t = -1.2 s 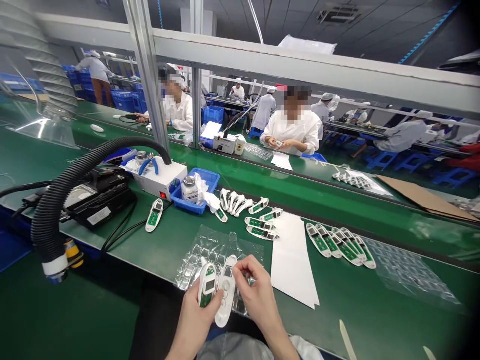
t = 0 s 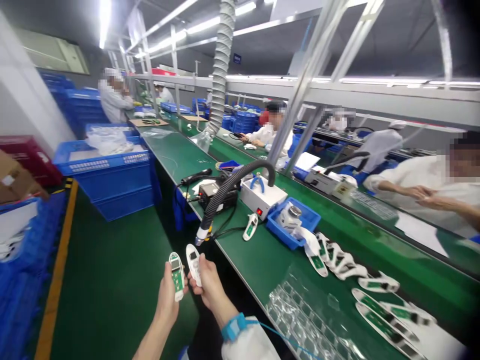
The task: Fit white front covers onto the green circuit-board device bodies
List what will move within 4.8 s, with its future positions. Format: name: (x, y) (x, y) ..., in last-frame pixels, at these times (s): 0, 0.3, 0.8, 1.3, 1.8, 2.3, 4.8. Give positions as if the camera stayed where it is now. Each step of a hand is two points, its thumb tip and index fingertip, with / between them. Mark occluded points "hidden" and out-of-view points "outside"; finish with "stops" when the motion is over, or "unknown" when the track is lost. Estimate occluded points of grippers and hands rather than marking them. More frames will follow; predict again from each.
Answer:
white front cover: (194, 265) (203, 265) (198, 272) (226, 316) (245, 336) (253, 339) hidden
device body with green circuit board: (176, 276) (191, 267) (186, 273) (193, 298) (207, 310) (226, 321) hidden
left hand: (175, 261)/(186, 268) (186, 251)/(196, 262) (182, 255)/(191, 268) (191, 278)/(202, 285) (206, 291)/(213, 289) (234, 305)/(233, 296) unknown
right hand: (201, 252)/(194, 269) (209, 249)/(199, 267) (206, 257)/(195, 275) (236, 305)/(218, 311) (257, 325)/(232, 322) (264, 337)/(241, 326) outside

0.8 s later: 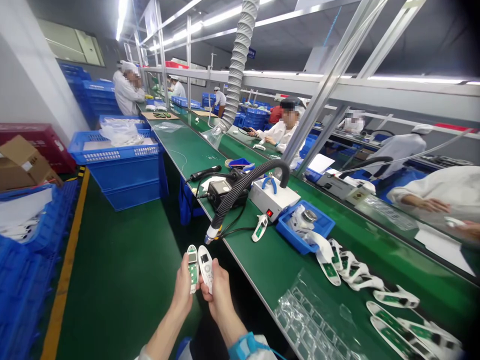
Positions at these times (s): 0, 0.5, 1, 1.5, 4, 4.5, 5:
white front cover: (206, 269) (236, 318) (255, 342) (264, 346) hidden outside outside
device body with green circuit board: (193, 269) (199, 295) (215, 309) (235, 324) hidden outside outside
left hand: (190, 251)/(198, 264) (199, 274)/(208, 282) (215, 291)/(221, 289) (245, 308)/(242, 298) unknown
right hand: (214, 255)/(203, 272) (246, 308)/(227, 312) (269, 332)/(241, 325) (277, 346)/(251, 330) outside outside outside

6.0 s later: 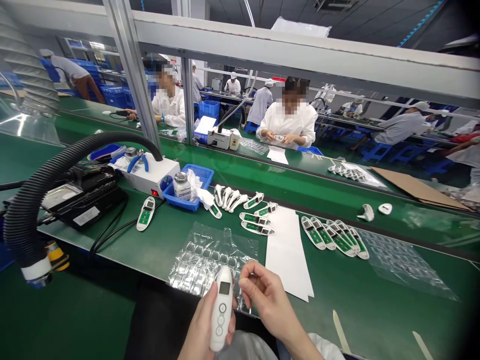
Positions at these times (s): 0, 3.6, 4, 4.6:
white front cover: (221, 309) (272, 170) stops
device body with green circuit board: (220, 311) (271, 173) stops
white front cover: (385, 208) (327, 191) (312, 189) (276, 231)
device body with green circuit board: (257, 228) (257, 228) (257, 228) (240, 225)
right hand: (239, 277)/(243, 286) (318, 196)/(320, 193) (314, 188)/(313, 187) (284, 250)/(271, 241)

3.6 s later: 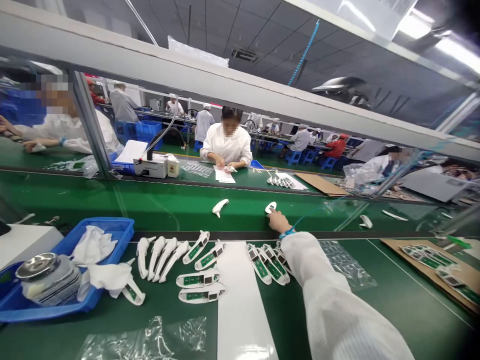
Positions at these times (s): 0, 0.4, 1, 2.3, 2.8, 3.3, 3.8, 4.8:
white front cover: (271, 208) (258, 211) (219, 315) outside outside outside hidden hidden
device body with green circuit board: (201, 294) (201, 294) (169, 320) outside outside outside hidden hidden
right hand: (265, 218)/(266, 214) (259, 213)/(258, 212) (231, 359)/(209, 357) outside outside outside unknown

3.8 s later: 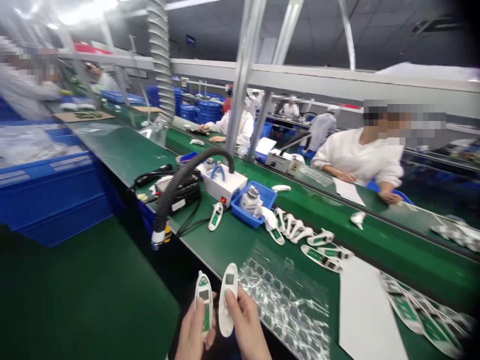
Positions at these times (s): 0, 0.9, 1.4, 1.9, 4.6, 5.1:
white front cover: (228, 299) (149, 274) (181, 289) (204, 322) hidden hidden
device body with green circuit board: (203, 303) (140, 286) (154, 288) (163, 310) hidden hidden
left hand: (202, 297)/(212, 305) (129, 274)/(145, 284) (144, 274)/(161, 274) (157, 297)/(169, 287) unknown
right hand: (223, 291)/(218, 300) (153, 255)/(148, 273) (187, 274)/(176, 285) (215, 307)/(196, 311) (366, 351)/(349, 340) (387, 326)/(382, 325)

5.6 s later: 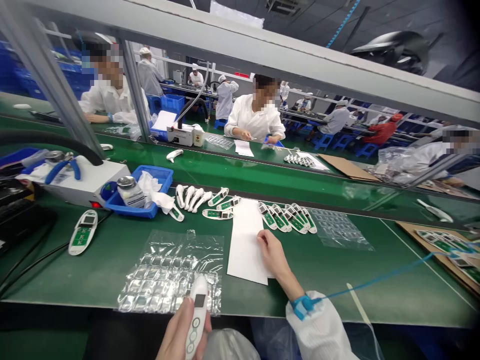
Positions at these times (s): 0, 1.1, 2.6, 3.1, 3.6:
white front cover: (197, 316) (186, 324) (184, 331) (199, 314) (252, 180)
device body with green circuit board: (195, 318) (184, 327) (182, 333) (198, 315) (252, 182)
left hand: (197, 296)/(213, 329) (180, 297)/(198, 323) unknown
right hand: (259, 238)/(259, 243) (193, 294)/(195, 304) (182, 302)/(183, 301) (205, 302)/(195, 300) (260, 174)/(259, 177)

